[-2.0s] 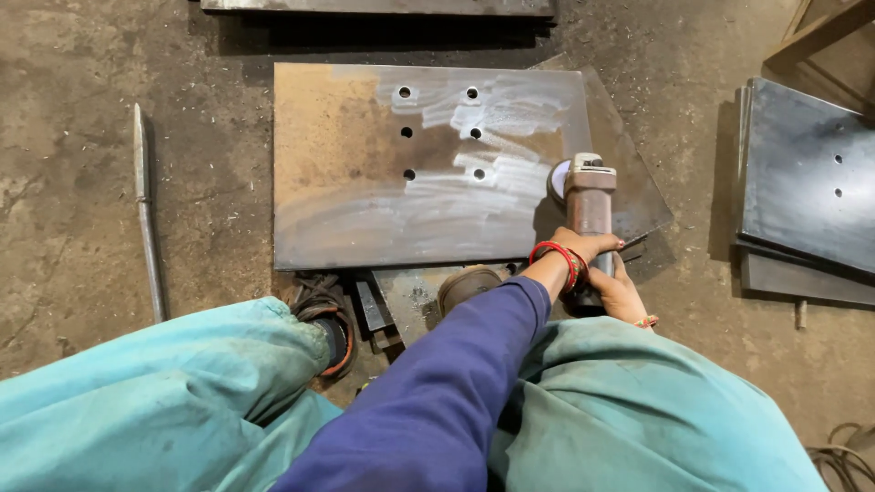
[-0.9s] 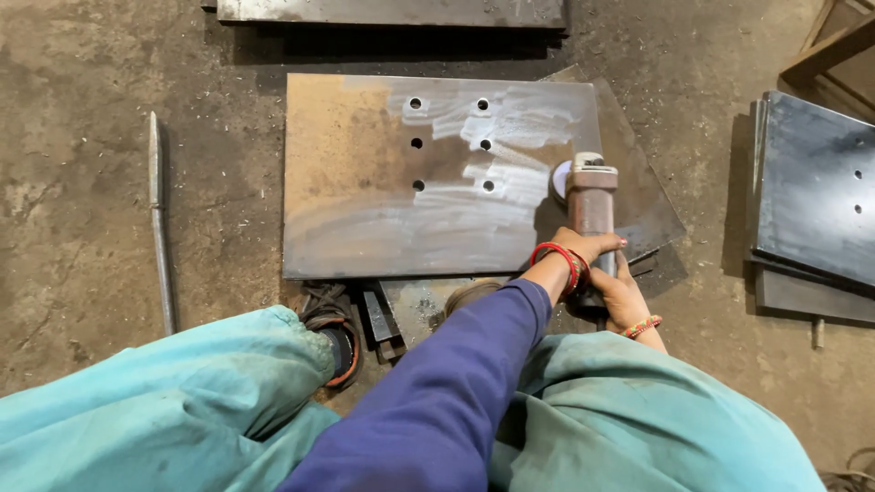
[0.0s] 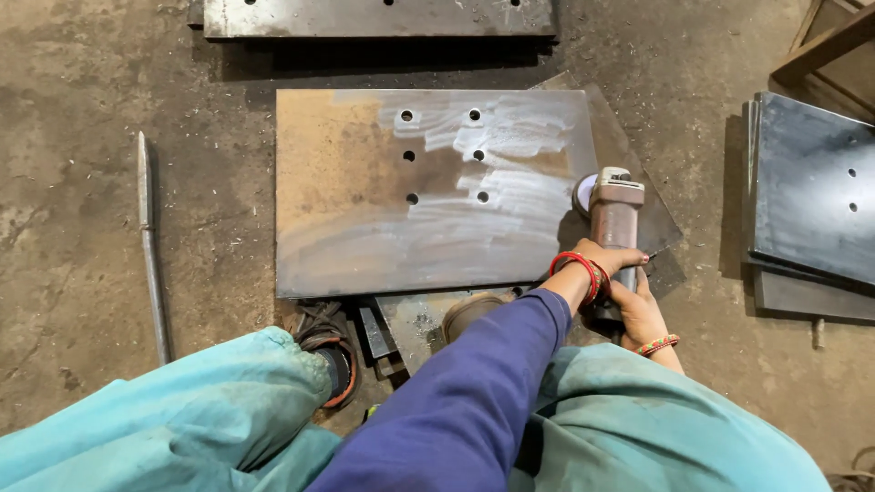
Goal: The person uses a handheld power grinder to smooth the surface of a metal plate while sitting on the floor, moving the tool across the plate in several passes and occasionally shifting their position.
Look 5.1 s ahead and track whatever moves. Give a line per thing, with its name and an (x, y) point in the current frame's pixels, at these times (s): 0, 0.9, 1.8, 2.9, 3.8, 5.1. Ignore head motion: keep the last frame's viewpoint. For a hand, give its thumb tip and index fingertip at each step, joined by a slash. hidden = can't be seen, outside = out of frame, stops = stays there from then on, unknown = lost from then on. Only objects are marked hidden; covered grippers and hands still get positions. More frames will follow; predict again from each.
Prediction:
maroon corded angle grinder: (614, 236) (613, 251) (616, 257) (611, 264) (561, 250) (581, 216)
left hand: (643, 258)/(607, 262) (643, 276)/(604, 273) (646, 282)/(605, 278) (641, 293)/(602, 289) (594, 270)/(570, 274) (608, 235)/(587, 245)
right hand: (607, 283)/(624, 258) (604, 296)/(616, 270) (609, 308)/(623, 278) (607, 326)/(629, 296) (570, 315)/(586, 275) (584, 272)/(592, 243)

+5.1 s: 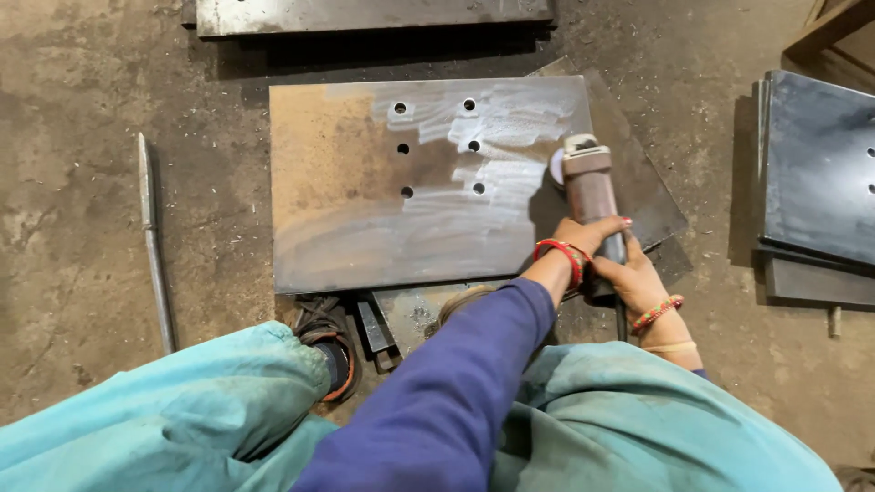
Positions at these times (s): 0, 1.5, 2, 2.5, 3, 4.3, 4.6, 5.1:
maroon corded angle grinder: (593, 202) (606, 201) (564, 194) (603, 190) (558, 193) (538, 187) (551, 184) (535, 181)
left hand: (622, 222)/(601, 233) (640, 217)/(613, 228) (599, 208)/(576, 212) (637, 203)/(609, 218) (595, 207)/(574, 208) (574, 198)/(555, 205) (585, 197)/(563, 203) (570, 193)/(552, 197)
right hand: (596, 260)/(606, 230) (613, 256)/(623, 223) (579, 255)/(587, 215) (612, 245)/(622, 211) (581, 256)/(583, 215) (559, 246)/(561, 208) (565, 242)/(572, 208) (551, 243)/(560, 208)

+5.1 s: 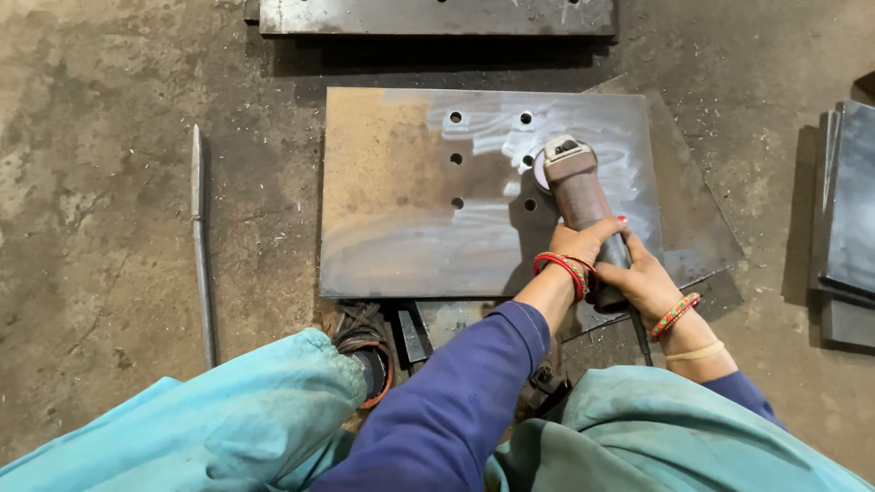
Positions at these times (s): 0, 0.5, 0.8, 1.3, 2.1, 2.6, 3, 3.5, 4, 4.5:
maroon corded angle grinder: (584, 204) (583, 203) (602, 212) (594, 212) (629, 221) (616, 178) (630, 200) (607, 178) (590, 216) (564, 233)
left hand: (622, 220)/(598, 220) (620, 219)/(600, 220) (640, 230)/(624, 232) (632, 232)/(614, 227) (662, 247)/(641, 248) (650, 195)/(619, 207) (665, 222)/(636, 230) (640, 194)/(610, 201) (633, 232)/(596, 230) (610, 246)/(581, 244)
right hand: (598, 269)/(607, 232) (598, 268)/(606, 231) (612, 276)/(622, 238) (605, 280)/(618, 245) (630, 286)/(644, 251) (623, 234)/(636, 202) (636, 263)/(643, 231) (617, 237)/(627, 203) (612, 281)/(611, 240) (601, 305)/(595, 256)

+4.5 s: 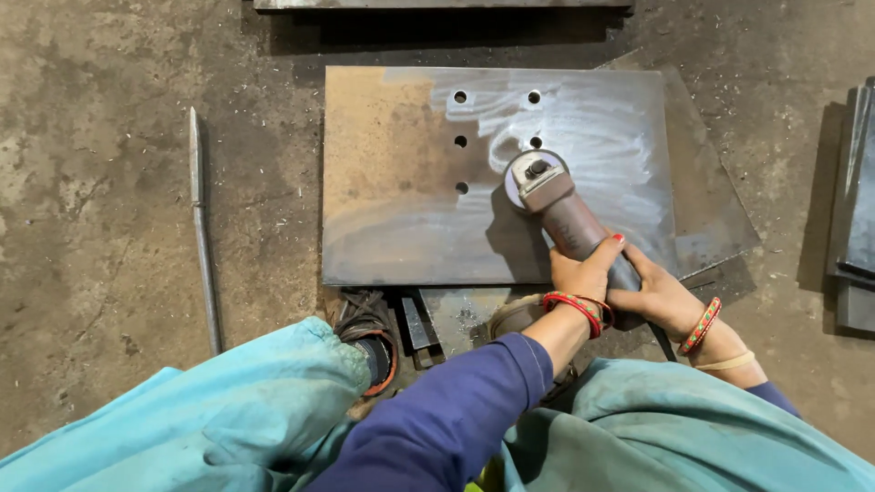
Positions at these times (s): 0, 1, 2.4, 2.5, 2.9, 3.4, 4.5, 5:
maroon corded angle grinder: (571, 223) (574, 171) (539, 177) (540, 162) (517, 175) stops
left hand: (619, 237)/(589, 233) (613, 189)/(568, 193) (584, 183)/(542, 194) (583, 170)/(544, 182) (560, 182)/(539, 186) (559, 179)/(547, 180) (558, 186)/(547, 182) (557, 189)/(546, 183)
right hand: (608, 298)/(604, 246) (597, 238)/(606, 195) (581, 237)/(569, 197) (573, 223)/(575, 180) (552, 238)/(545, 192) (547, 237)/(550, 186) (546, 244)/(551, 188) (544, 243)/(549, 187)

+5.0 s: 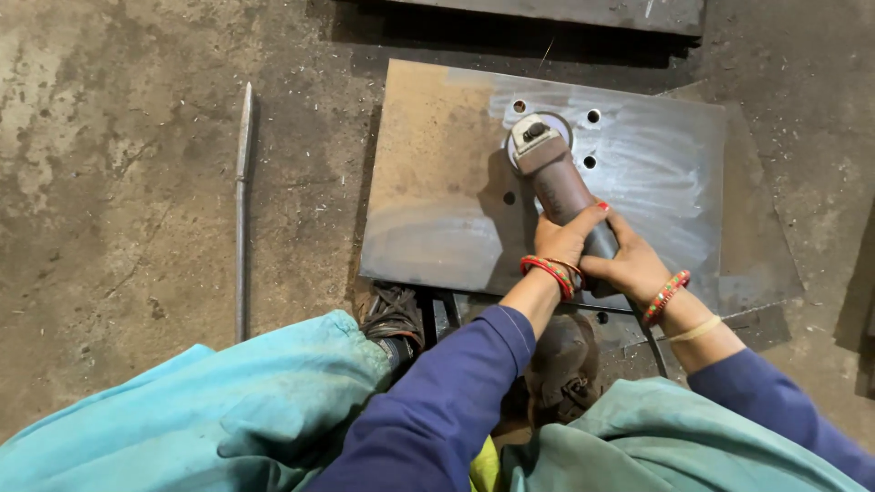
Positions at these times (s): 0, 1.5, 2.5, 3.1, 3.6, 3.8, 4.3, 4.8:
maroon corded angle grinder: (563, 189) (581, 169) (590, 204) (603, 217) (568, 222) (595, 189) (597, 176) (638, 186)
left hand: (602, 209)/(589, 202) (620, 191)/(592, 193) (636, 225)/(599, 223) (648, 240)/(601, 239) (615, 236)/(579, 235) (639, 213)/(606, 214) (638, 194)/(601, 202) (673, 211)/(635, 218)
right hand: (582, 262)/(592, 205) (589, 238)/(607, 198) (617, 280)/(619, 228) (632, 293)/(633, 246) (606, 294)/(599, 244) (612, 264)/(619, 223) (611, 243)/(619, 205) (638, 247)/(661, 216)

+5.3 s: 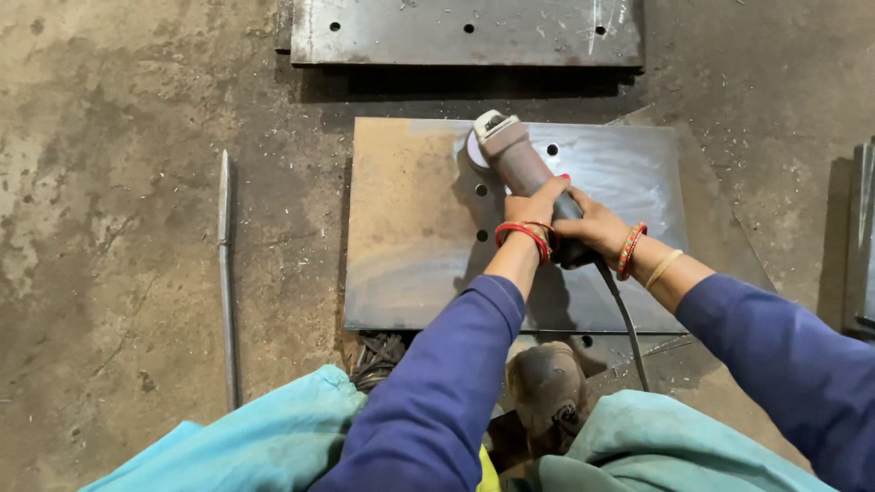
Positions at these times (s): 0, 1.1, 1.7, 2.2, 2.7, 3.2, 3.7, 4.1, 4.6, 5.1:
maroon corded angle grinder: (526, 172) (565, 165) (631, 178) (545, 197) (633, 208) (587, 234) (579, 237) (575, 244) (579, 256) (592, 242)
left hand: (567, 178)/(548, 194) (602, 177)/(564, 189) (662, 197)/(622, 207) (583, 211)/(547, 217) (666, 238)/(614, 238) (627, 255)/(581, 253) (622, 257)/(578, 258) (617, 260)/(577, 259) (623, 270)/(578, 273) (636, 262)/(582, 260)
right hand: (557, 228)/(555, 193) (581, 215)/(593, 185) (629, 226)/(637, 205) (560, 255)/(566, 223) (630, 270)/(642, 240) (606, 303)/(609, 265) (603, 308)/(605, 265) (604, 315)/(603, 269) (610, 326)/(608, 279) (617, 312)/(620, 271)

